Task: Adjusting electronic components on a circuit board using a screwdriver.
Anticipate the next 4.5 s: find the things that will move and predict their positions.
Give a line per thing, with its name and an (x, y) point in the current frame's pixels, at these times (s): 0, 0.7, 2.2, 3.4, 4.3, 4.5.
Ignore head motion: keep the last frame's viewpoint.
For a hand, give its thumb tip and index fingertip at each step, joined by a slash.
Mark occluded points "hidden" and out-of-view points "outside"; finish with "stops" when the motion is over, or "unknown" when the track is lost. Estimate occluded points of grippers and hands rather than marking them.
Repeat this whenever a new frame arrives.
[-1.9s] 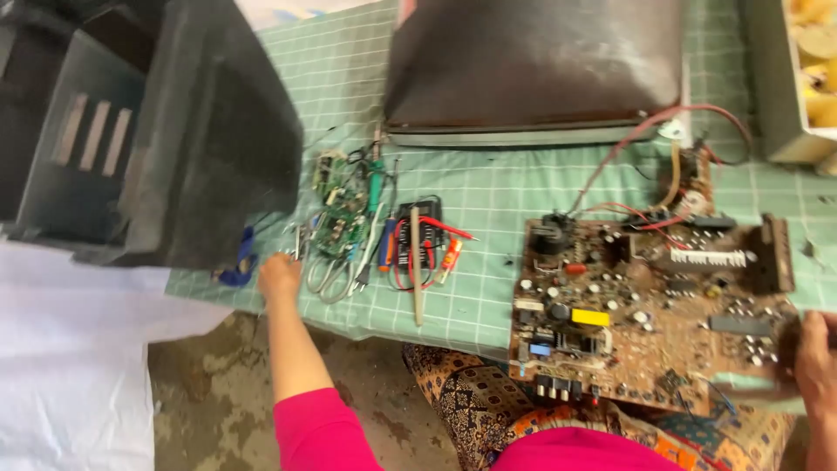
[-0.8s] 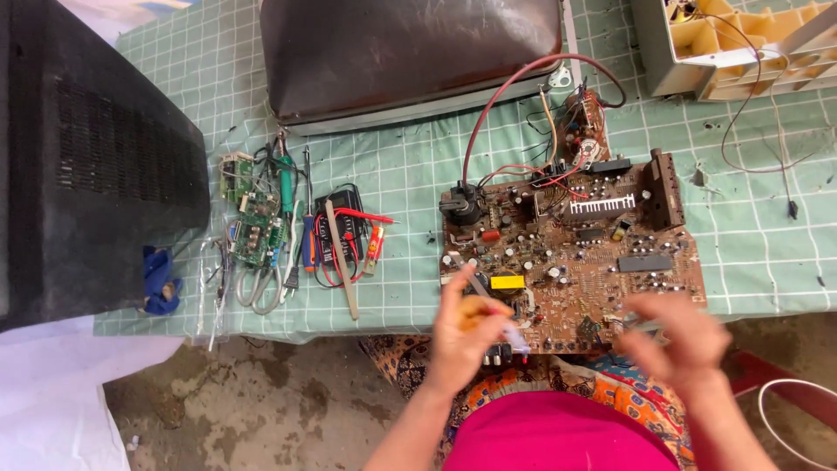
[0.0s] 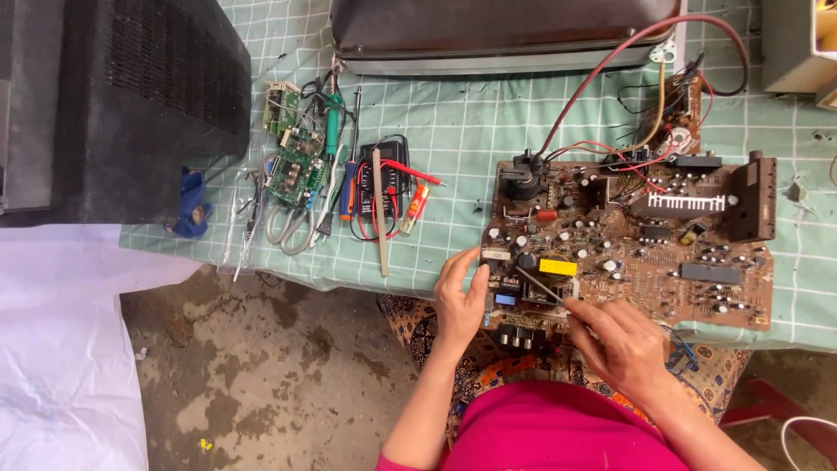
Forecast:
small thin screwdriver: (560, 301) (542, 259) (546, 286) (521, 278) (523, 308) (527, 313)
left hand: (486, 266)/(480, 248) (496, 259)/(486, 237) (485, 278)/(483, 268) stops
right hand: (574, 314)/(571, 299) (539, 254)/(542, 252) (561, 296)/(557, 283) (526, 275)/(525, 277) (538, 333)/(525, 294) (531, 327)/(532, 293)

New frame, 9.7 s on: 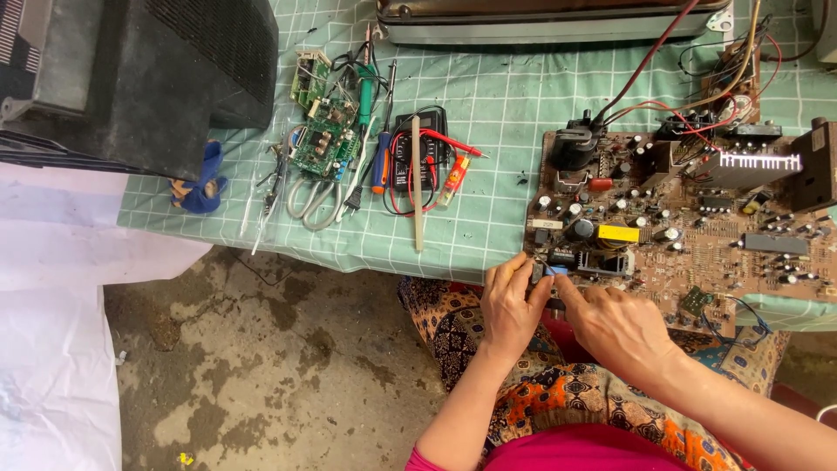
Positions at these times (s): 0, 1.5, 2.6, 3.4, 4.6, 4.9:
right hand: (583, 303)/(560, 271) (577, 282)/(539, 255) (584, 292)/(554, 262) (581, 291)/(566, 271) (570, 294)/(563, 275) (569, 311)/(568, 278)

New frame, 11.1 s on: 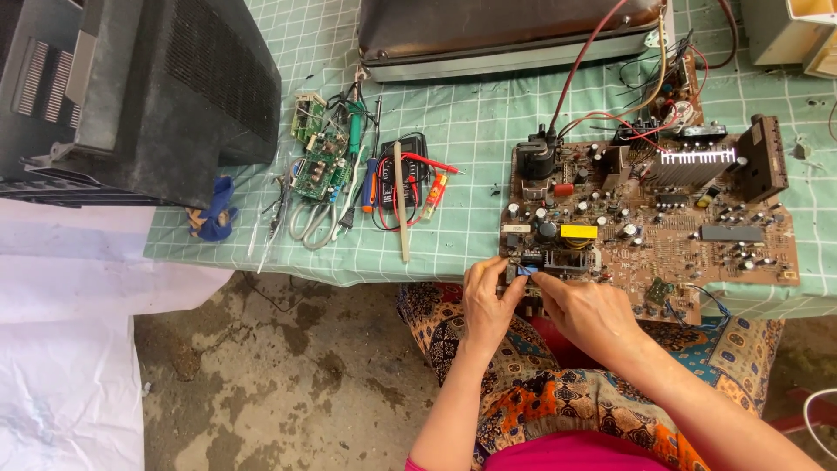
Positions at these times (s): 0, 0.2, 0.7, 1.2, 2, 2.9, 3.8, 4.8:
small thin screwdriver: (539, 280) (536, 279) (535, 274) (538, 280) (528, 272) (586, 278) (592, 280) (547, 245)
left hand: (522, 274)/(507, 259) (523, 274)/(507, 264) (522, 276)/(507, 265) (521, 273)/(507, 258) (520, 275)/(510, 258) (505, 253)/(508, 253) (494, 245)/(498, 241) (522, 266)/(507, 247)
right hand: (552, 285)/(543, 276) (552, 285)/(537, 270) (549, 282)/(538, 276) (550, 286)/(541, 280) (542, 279)/(530, 265) (605, 301)/(596, 277) (611, 306)/(602, 278) (556, 249)/(553, 247)

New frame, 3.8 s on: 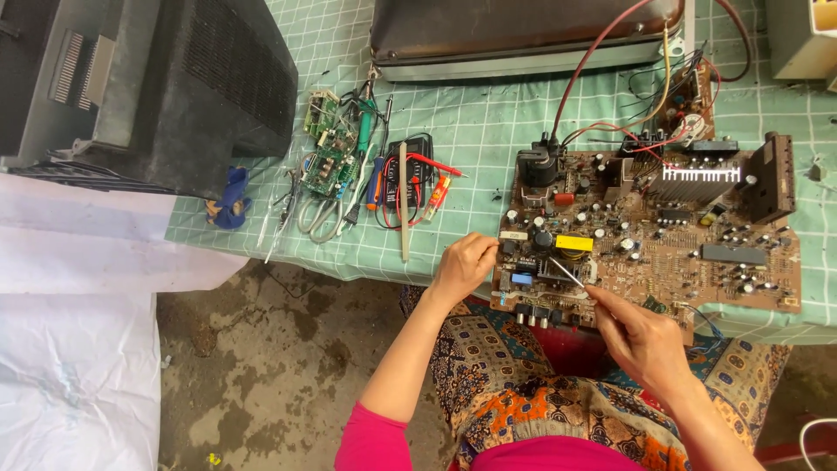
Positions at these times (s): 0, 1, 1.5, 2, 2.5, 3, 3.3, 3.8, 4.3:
small thin screwdriver: (585, 287) (541, 250) (532, 246) (530, 254) (524, 266) (519, 267) (503, 216) stops
left hand: (491, 247)/(496, 243) (516, 270)/(504, 249) stops
right hand: (602, 313)/(594, 286) (548, 254)/(546, 253) (536, 248)/(544, 255) (531, 257)/(543, 264) (534, 275)/(533, 276) (530, 280)/(525, 274) (488, 207)/(499, 210) (482, 179)/(489, 164) (487, 177)/(492, 169)

